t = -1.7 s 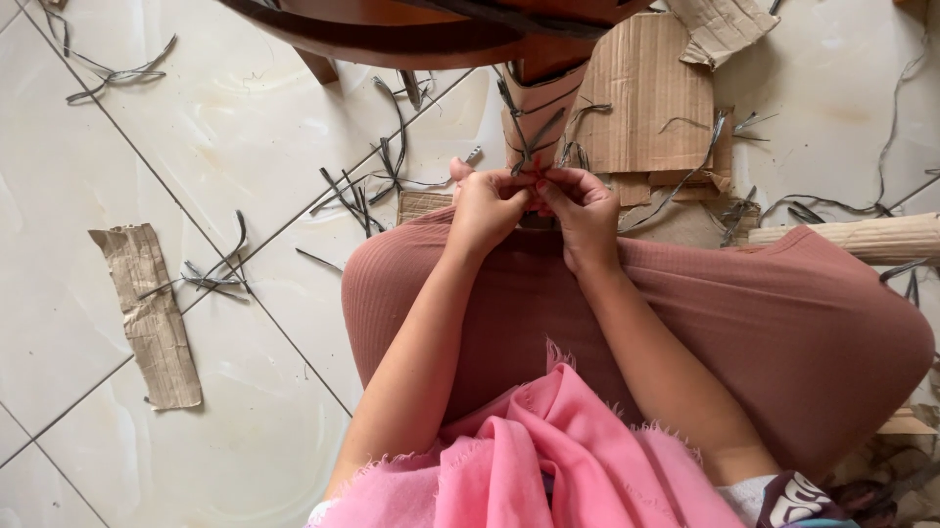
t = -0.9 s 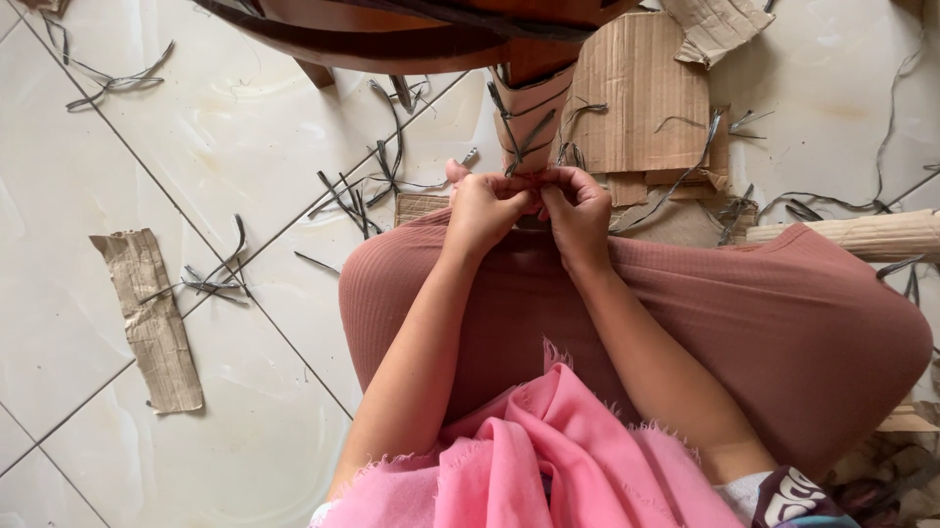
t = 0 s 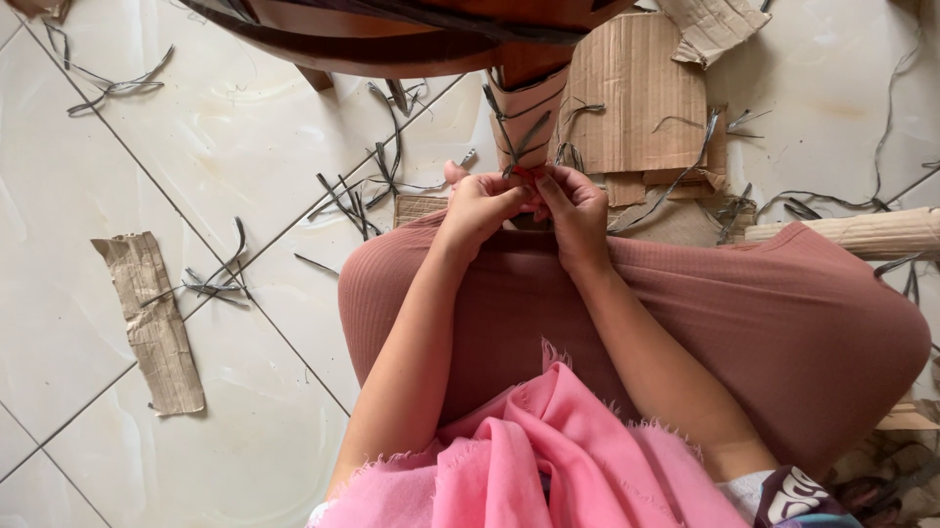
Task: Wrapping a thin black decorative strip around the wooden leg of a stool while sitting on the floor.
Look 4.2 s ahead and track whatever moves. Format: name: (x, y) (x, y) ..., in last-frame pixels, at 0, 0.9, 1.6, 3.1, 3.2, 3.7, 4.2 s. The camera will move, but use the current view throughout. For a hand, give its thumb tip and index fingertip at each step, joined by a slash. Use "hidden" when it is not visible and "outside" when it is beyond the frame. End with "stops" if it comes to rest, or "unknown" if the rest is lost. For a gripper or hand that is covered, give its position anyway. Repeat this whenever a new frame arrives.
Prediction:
left hand: (533, 195)/(537, 189) (525, 199)/(533, 196) (516, 198)/(525, 194) (513, 190)/(523, 191) (513, 190)/(523, 191) (516, 195)/(525, 194) (512, 201)/(514, 200)
right hand: (539, 175)/(535, 173) (530, 180)/(531, 178) (534, 177)/(538, 177) (519, 187)/(522, 182) (518, 188)/(521, 183) (517, 192)/(521, 186) (514, 196)/(520, 188)

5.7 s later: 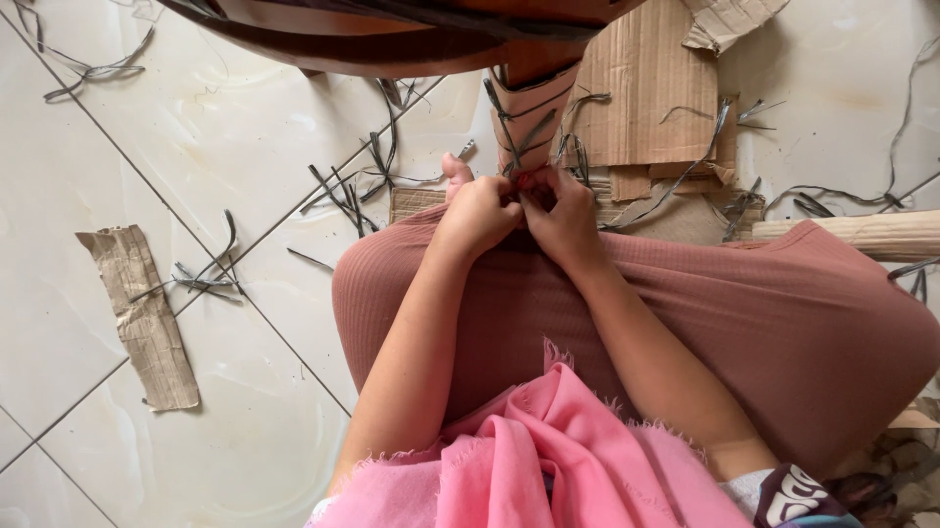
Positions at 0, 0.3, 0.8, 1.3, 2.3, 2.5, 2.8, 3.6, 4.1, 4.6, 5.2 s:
left hand: (514, 205)/(514, 203) (516, 209)/(516, 205) (515, 202)/(519, 191) (510, 183)/(512, 182) (515, 206)/(516, 191) (514, 207)/(515, 193) (520, 200)/(519, 187) (518, 190)/(518, 191) (515, 195)/(516, 195) (517, 193)/(511, 186) (520, 198)/(515, 183)

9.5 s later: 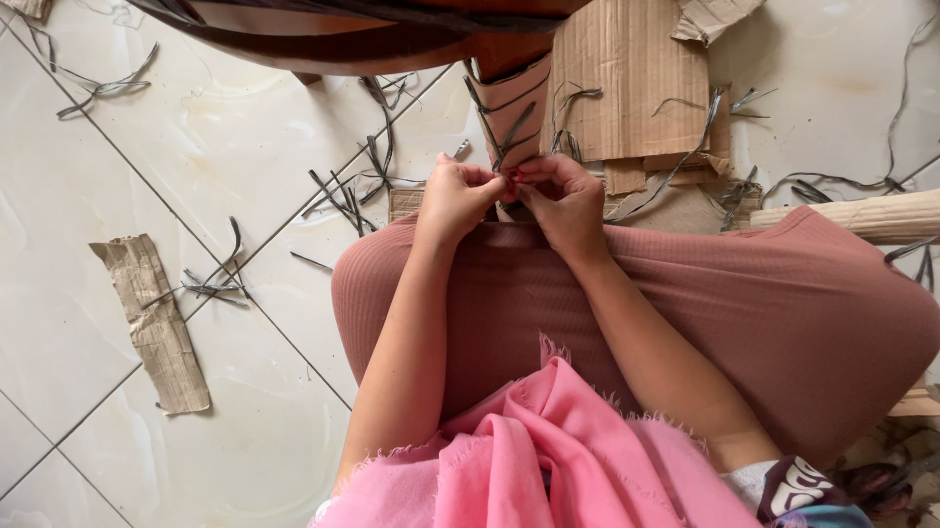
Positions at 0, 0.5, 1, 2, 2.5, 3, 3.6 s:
right hand: (511, 190)/(516, 169) (512, 194)/(512, 169) (518, 194)/(516, 174) (522, 199)/(515, 184) (516, 200)/(521, 176) (513, 195)/(519, 178) (510, 197)/(515, 189)

